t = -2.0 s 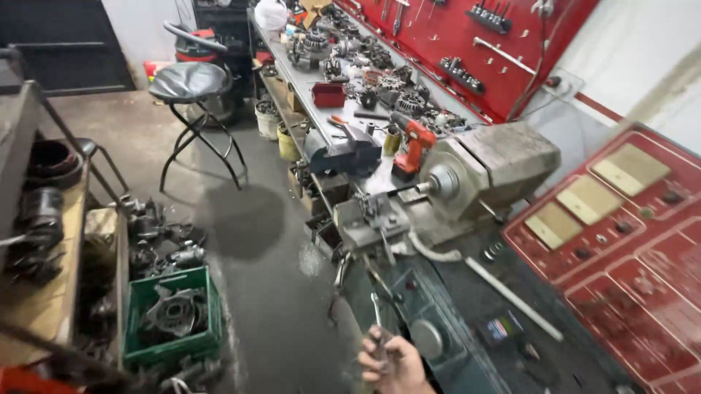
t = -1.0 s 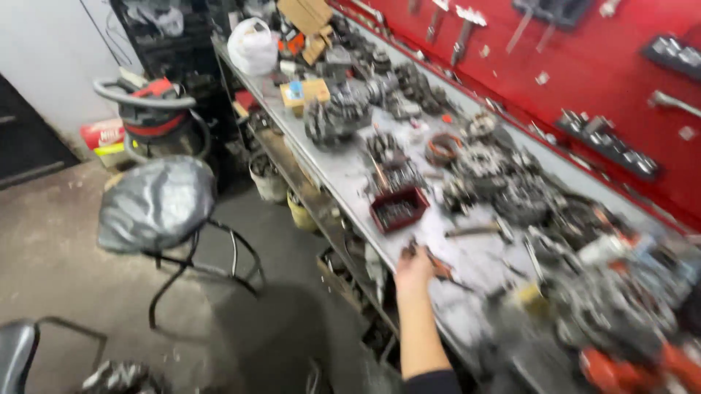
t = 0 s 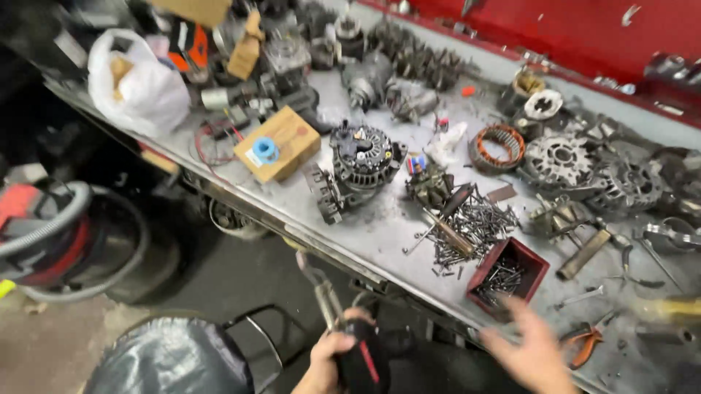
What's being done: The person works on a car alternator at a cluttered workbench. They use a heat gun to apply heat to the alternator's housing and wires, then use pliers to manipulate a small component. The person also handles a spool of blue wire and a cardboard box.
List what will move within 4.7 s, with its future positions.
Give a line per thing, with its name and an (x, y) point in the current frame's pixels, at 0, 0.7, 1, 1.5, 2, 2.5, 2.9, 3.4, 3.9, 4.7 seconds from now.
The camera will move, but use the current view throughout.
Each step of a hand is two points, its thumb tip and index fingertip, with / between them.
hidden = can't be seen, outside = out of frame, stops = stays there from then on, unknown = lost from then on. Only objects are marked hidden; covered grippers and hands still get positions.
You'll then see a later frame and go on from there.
black soldering gun with red label: (359, 352) (441, 324) (473, 315) (453, 317) (503, 350) (533, 389) (513, 383) (480, 355) (446, 323) (443, 312)
black power plug on cord: hidden (364, 249) (315, 214) (285, 276) (287, 266) (295, 263) (294, 258) (295, 257) (295, 261) (292, 268)
left hand: (346, 351)/(370, 334) (371, 258)/(380, 242) (303, 227)/(331, 218) (272, 281)/(285, 272) (275, 259)/(284, 277) (291, 264)/(293, 269) (294, 257)/(290, 261) (296, 257)/(293, 259) (297, 265)/(287, 266) (289, 273)/(287, 272)
right hand: (491, 342)/(506, 303) (412, 338)/(430, 300) (419, 325)/(440, 294) (405, 326)/(422, 308) (458, 379)/(457, 361) outside/(498, 366) outside/(477, 374) (437, 378)/(446, 339) (399, 333)/(417, 303) (398, 317)/(423, 296)

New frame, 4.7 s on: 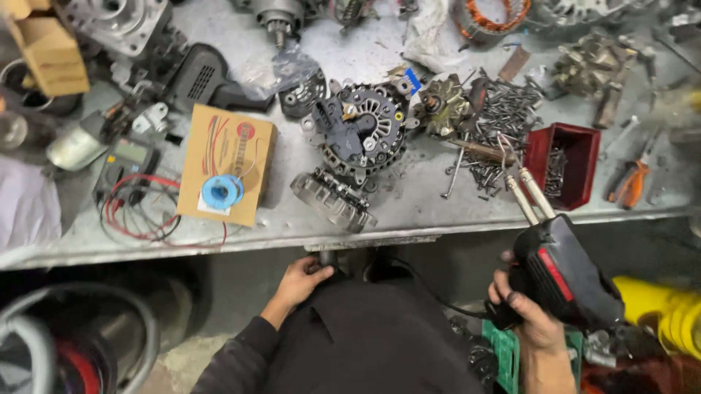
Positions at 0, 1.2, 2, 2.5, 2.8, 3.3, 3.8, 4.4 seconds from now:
black soldering gun with red label: (559, 271) (632, 255) (612, 268) (593, 271) (594, 271) (578, 258) stops
black power plug on cord: (325, 259) (327, 260) (351, 268) (346, 256) stops
left hand: (330, 270)/(322, 263) (327, 269)/(329, 266) (358, 275)/(350, 265) (349, 263)/(350, 258) (349, 261)/(352, 255) (345, 253)/(347, 246) (348, 267)/(345, 266) (348, 264)/(347, 262)
right hand: (515, 301)/(517, 254) (616, 301)/(592, 258) (601, 308)/(566, 257) (588, 310)/(552, 266) (590, 312)/(554, 266) (576, 301)/(541, 261) (576, 302)/(546, 256) (572, 305)/(544, 255)

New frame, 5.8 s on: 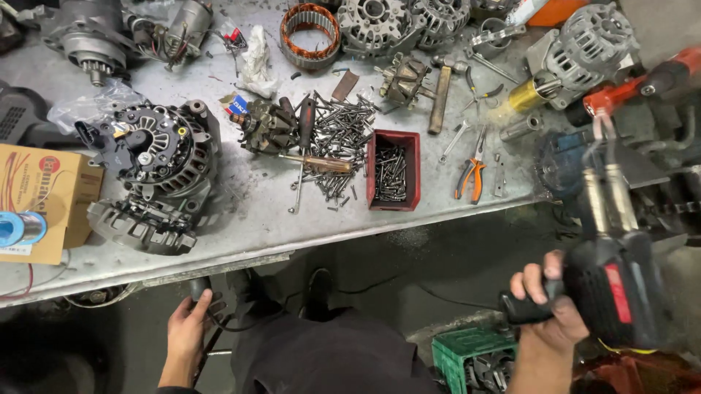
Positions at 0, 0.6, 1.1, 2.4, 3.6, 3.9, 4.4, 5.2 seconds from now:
black soldering gun with red label: (613, 290) (452, 204) (432, 196) stops
black power plug on cord: (199, 289) (200, 317) (245, 300) (293, 289) (324, 318) (321, 324) (318, 324) (306, 307)
orange-handled needle-nose pliers: (473, 173) (473, 173) (473, 173) (381, 280) (363, 325) (360, 331) (355, 332) (343, 320)
left hand: (205, 294)/(208, 293) (206, 317)/(207, 327) (253, 311)/(248, 299) (318, 298)/(299, 286) (346, 337)/(333, 313) (343, 340)/(333, 306) (339, 337)/(335, 301) (325, 332)/(305, 300)
right hand: (560, 306)/(570, 272) (446, 220)/(472, 185) (459, 203)/(472, 174) (375, 293)/(375, 272) (364, 338)/(369, 325) (364, 343)/(366, 333) (360, 343)/(359, 333) (353, 335)/(347, 301)

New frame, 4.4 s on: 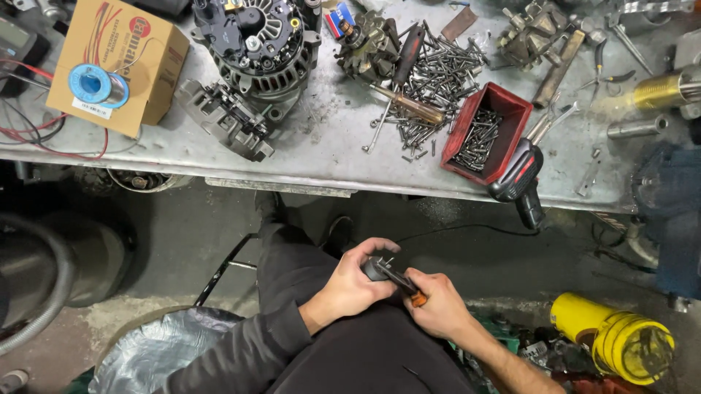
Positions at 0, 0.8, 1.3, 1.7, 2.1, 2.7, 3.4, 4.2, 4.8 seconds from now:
black soldering gun with red label: (517, 172) (517, 172) (517, 172) (517, 172) (517, 172) (517, 172) (517, 172) (521, 176) (566, 200)
black power plug on cord: (376, 268) (372, 249) (360, 247) (362, 249) (361, 247) (366, 240) (319, 215) (257, 212) (258, 200)
orange-handled needle-nose pliers: (405, 286) (405, 267) (390, 268) (383, 272) (381, 269) (401, 254) (601, 187) (576, 167) (576, 167)
left hand: (395, 287)/(397, 251) (388, 279)/(371, 241) (372, 279)/(364, 241) (374, 290)/(365, 259) (379, 286)/(367, 256) (372, 258)/(377, 239) (314, 222)/(329, 205) (273, 217)/(249, 213) (275, 201)/(251, 199)
right hand: (407, 297)/(409, 288) (411, 289)/(414, 254) (412, 306)/(411, 262) (378, 290)/(389, 285) (373, 287)/(380, 283) (380, 278)/(388, 268) (572, 196)/(607, 195) (510, 205)/(540, 181) (530, 223)/(555, 199)

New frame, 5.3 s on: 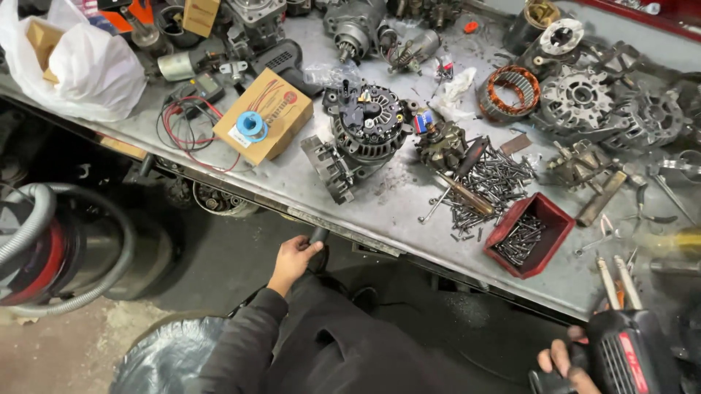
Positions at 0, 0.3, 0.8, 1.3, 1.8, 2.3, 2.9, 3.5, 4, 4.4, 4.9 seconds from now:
black soldering gun with red label: (630, 350) (624, 338) (572, 305) (519, 264) (524, 265) (530, 284) (515, 281) (509, 273) (507, 274) (535, 308) (571, 323)
black power plug on cord: (319, 235) (318, 240) (299, 216) (316, 243) (312, 253) (285, 241) (286, 245) (298, 236) (303, 232) stops
left hand: (320, 243)/(310, 244) (311, 235)/(301, 241) (304, 216)/(294, 221) (321, 247)/(311, 245) (305, 250)/(312, 249) (280, 233)/(293, 246) (279, 237)/(294, 253) (298, 241)/(293, 237) (304, 235)/(296, 231) (300, 232)/(291, 228) (300, 245)/(305, 249)
right hand: (576, 371)/(589, 337) (581, 375)/(573, 364) (554, 346)/(546, 343) (509, 339)/(501, 303) (513, 331)/(504, 291) (539, 352)/(499, 305) (514, 337)/(493, 294) (511, 326)/(490, 281) (511, 327)/(489, 277) (520, 354)/(506, 314) (546, 362)/(540, 322)

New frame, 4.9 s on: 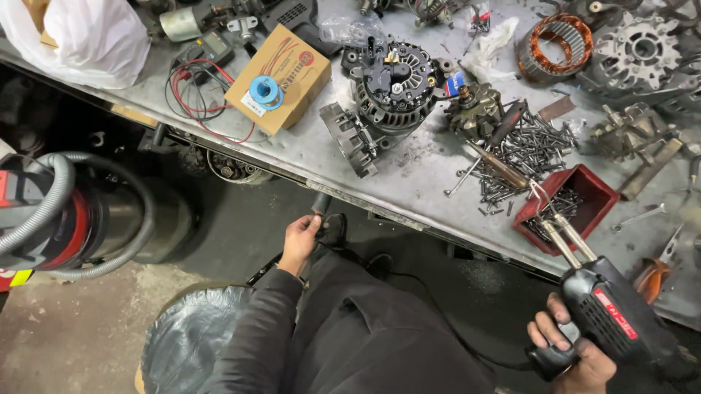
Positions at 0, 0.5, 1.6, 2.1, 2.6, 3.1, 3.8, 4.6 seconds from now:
black soldering gun with red label: (609, 309) (608, 309) (633, 314) (610, 248) stops
black power plug on cord: (321, 204) (320, 203) (315, 203) (316, 235) (465, 263) (496, 273) (519, 300) (504, 290)
orange-handled needle-nose pliers: (655, 273) (655, 273) (655, 273) (655, 273) (655, 267) (673, 302) (574, 301) (552, 323)
left hand: (318, 218)/(323, 221) (319, 205)/(318, 216) (310, 213)/(312, 220) (310, 239)/(317, 233) (450, 254)/(464, 268) (485, 251)/(505, 276) (526, 319)/(518, 282) (502, 305)/(497, 277)
right hand: (577, 345)/(572, 304) (582, 349)/(568, 304) (607, 322)/(669, 301) (596, 274)/(643, 242) (630, 267)/(675, 274) (672, 298)/(678, 291) (585, 313)/(580, 285) (558, 343)/(560, 309)

